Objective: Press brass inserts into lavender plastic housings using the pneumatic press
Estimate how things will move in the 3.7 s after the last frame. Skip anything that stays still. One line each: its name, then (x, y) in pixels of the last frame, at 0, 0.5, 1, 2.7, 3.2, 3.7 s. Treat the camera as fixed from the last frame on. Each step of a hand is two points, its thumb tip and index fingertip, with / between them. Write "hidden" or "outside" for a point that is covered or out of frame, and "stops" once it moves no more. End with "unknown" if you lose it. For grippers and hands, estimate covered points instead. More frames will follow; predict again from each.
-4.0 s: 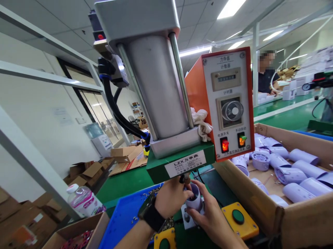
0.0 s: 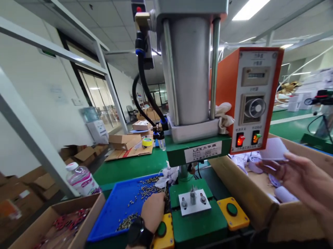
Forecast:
lavender plastic housing: (273, 151) (197, 180) (192, 183) (192, 188) stops
right hand: (276, 153)/(261, 155) (195, 191)/(193, 175) (198, 197)/(194, 189) (228, 213)/(225, 204) (233, 220)/(228, 210) (190, 196)/(193, 171)

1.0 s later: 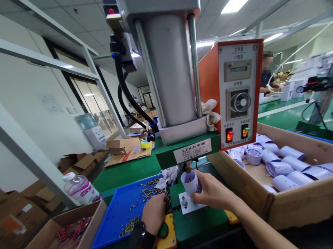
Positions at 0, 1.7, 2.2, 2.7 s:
right hand: (197, 196)/(192, 189) (228, 209)/(224, 200) (233, 215)/(228, 206) (189, 196)/(191, 170)

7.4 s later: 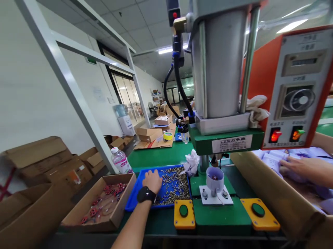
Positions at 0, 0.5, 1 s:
left hand: (160, 179)/(157, 175) (151, 174)/(145, 173) (152, 175)/(146, 173)

